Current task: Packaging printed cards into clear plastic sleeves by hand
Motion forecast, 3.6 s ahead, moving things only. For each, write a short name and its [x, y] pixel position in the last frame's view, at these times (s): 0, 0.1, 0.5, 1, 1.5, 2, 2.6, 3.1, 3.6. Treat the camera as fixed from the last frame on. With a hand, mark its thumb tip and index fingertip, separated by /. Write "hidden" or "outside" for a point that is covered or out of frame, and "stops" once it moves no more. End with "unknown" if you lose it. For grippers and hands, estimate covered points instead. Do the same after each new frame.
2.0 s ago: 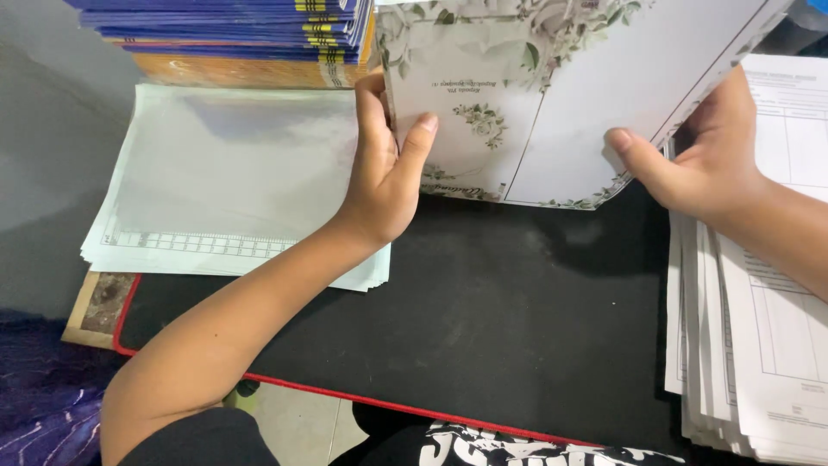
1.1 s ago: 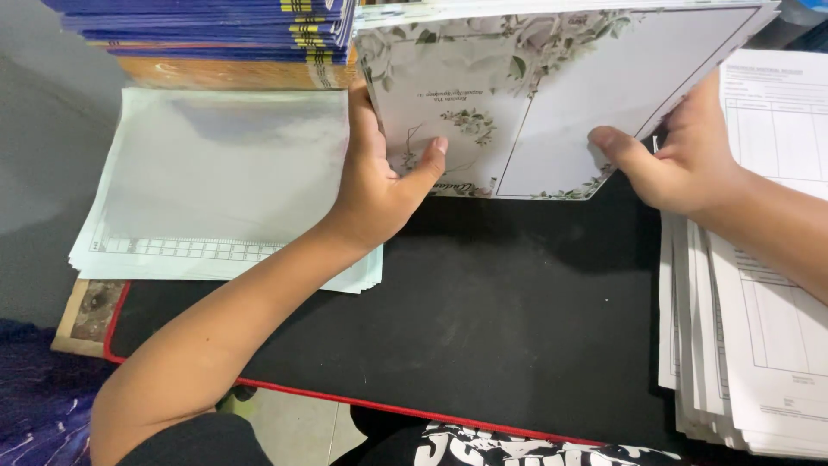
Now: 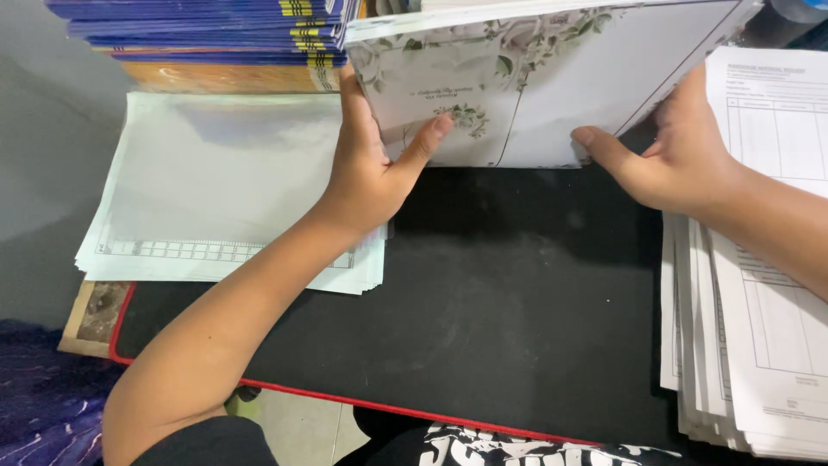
stack of floral invitation cards: [533, 84] [532, 72] [526, 69] [526, 65] [546, 82] [544, 77] [539, 71] [549, 70] [555, 77]
left hand: [441, 127]/[365, 49] [439, 123]/[396, 67] [435, 127]/[374, 53] [431, 114]/[401, 66] [445, 123]/[400, 57] [440, 125]/[409, 63] [440, 135]/[411, 82] [433, 134]/[412, 101] [438, 126]/[431, 124]
right hand: [584, 132]/[646, 40] [586, 128]/[643, 48] [577, 119]/[608, 56] [575, 112]/[584, 118] [587, 124]/[602, 135] [581, 121]/[600, 141] [581, 120]/[599, 133] [586, 116]/[597, 112] [646, 122]/[612, 37]

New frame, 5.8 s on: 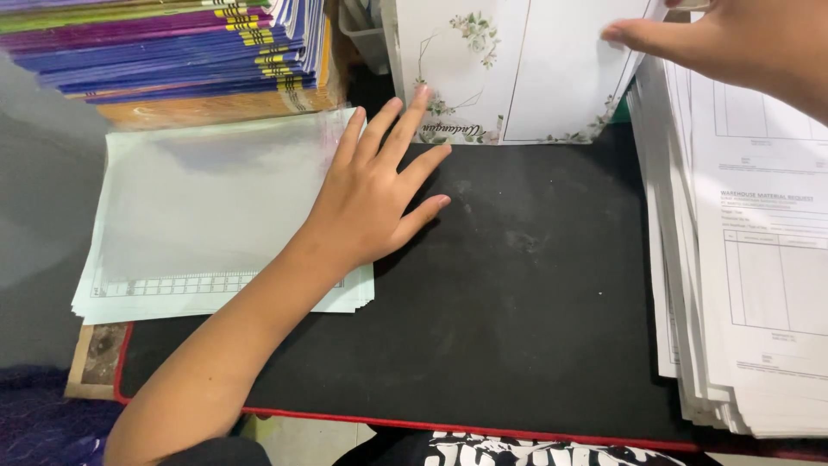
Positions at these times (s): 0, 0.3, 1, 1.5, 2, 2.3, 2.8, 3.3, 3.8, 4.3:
single floral invitation card: hidden [533, 60] [530, 272] [531, 275] [530, 270] [529, 270] stops
left hand: [450, 196]/[445, 148] [450, 191]/[447, 142] [505, 354]/[532, 260] [510, 338]/[528, 261] [528, 397]/[534, 284] [514, 345]/[524, 256] [509, 331]/[524, 254] [505, 314]/[523, 242] [506, 314]/[532, 238] [511, 346]/[502, 242]

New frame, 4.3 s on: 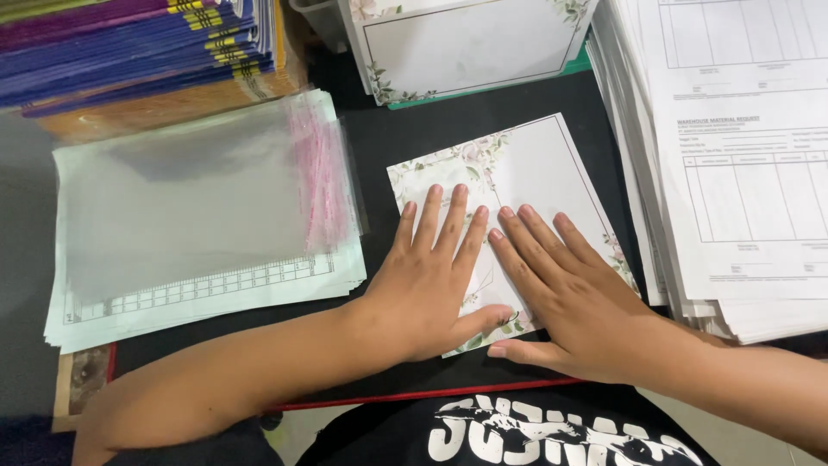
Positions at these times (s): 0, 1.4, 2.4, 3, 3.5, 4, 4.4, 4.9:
left hand: [506, 305]/[483, 205] [479, 362]/[527, 236] [479, 367]/[533, 240] [482, 285]/[465, 176] [474, 249]/[417, 152] [467, 248]/[409, 158] [469, 250]/[410, 156] [470, 250]/[412, 151]
right hand: [488, 354]/[486, 235] [521, 345]/[513, 264] [543, 336]/[499, 264] [532, 328]/[495, 251] [508, 281]/[483, 226] [464, 191]/[469, 158] [471, 180]/[476, 151] [465, 169]/[466, 138]

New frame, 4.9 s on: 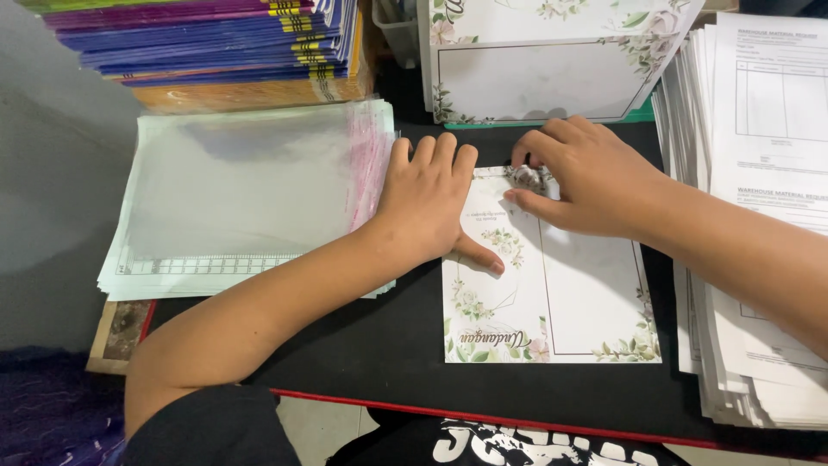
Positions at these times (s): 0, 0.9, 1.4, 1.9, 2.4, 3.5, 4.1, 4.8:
left hand: [502, 276]/[463, 171] [506, 270]/[473, 161] [528, 327]/[537, 220] [540, 354]/[550, 285] [542, 330]/[569, 256] [544, 307]/[538, 282] [546, 369]/[519, 343] [551, 400]/[593, 388]
right hand: [512, 196]/[518, 167] [525, 189]/[534, 165] [529, 169]/[529, 157] [527, 196]/[529, 179] [526, 197]/[528, 178] [530, 199]/[531, 175] [521, 196]/[525, 180] [527, 190]/[525, 178]

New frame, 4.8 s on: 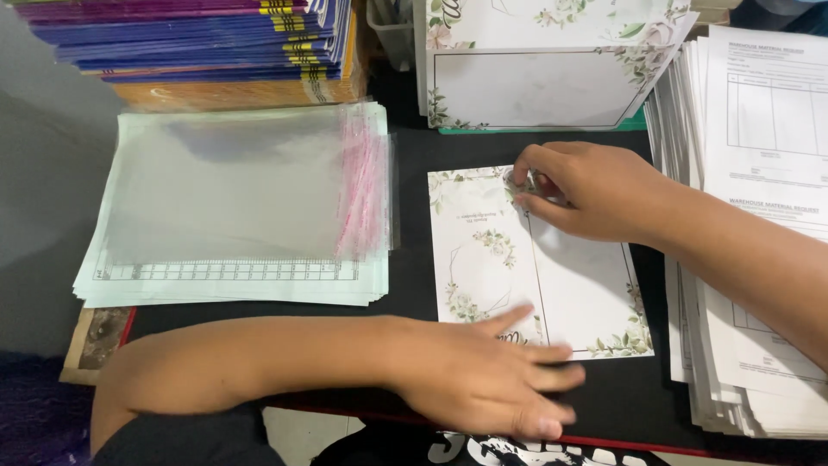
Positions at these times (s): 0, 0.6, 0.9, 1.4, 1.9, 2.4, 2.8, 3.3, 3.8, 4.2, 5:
left hand: [548, 417]/[588, 401] [541, 381]/[574, 315] [537, 336]/[563, 261] [539, 277]/[519, 181] [539, 286]/[515, 184] [534, 283]/[516, 185] [533, 286]/[527, 199] [540, 390]/[573, 352] [546, 349]/[559, 254] [540, 320]/[562, 244] [542, 297]/[557, 244]
right hand: [523, 199]/[520, 186] [523, 194]/[519, 179] [522, 198]/[518, 182] [518, 178]/[521, 163] [540, 196]/[524, 190] [535, 213]/[545, 227] [545, 197]/[579, 216] [567, 192]/[586, 210] [545, 202]/[544, 217] [541, 230]/[511, 217] [526, 209]/[509, 203]

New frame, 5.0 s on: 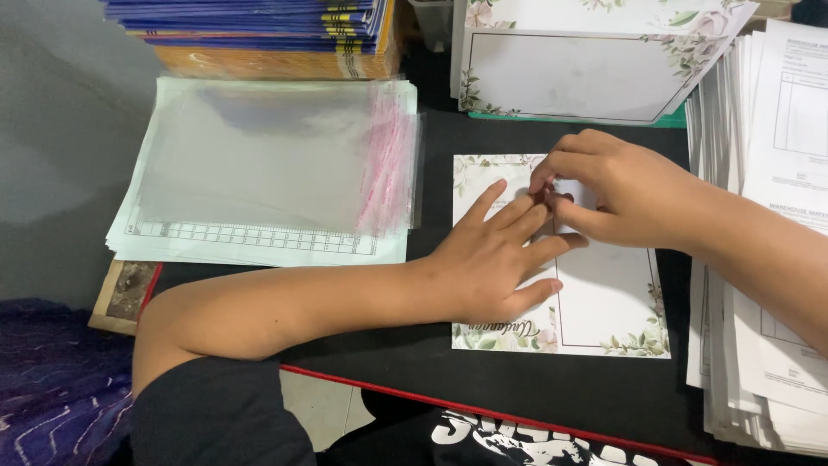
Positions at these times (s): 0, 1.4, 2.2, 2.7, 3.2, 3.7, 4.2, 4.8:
left hand: [559, 288]/[581, 236] [556, 301]/[567, 233] [558, 292]/[562, 262] [566, 330]/[564, 256] [567, 331]/[566, 256] [567, 315]/[566, 258] stops
right hand: [552, 198]/[535, 191] [563, 179]/[546, 164] [548, 183]/[544, 171] [545, 186]/[542, 172] [548, 188]/[542, 173] stops

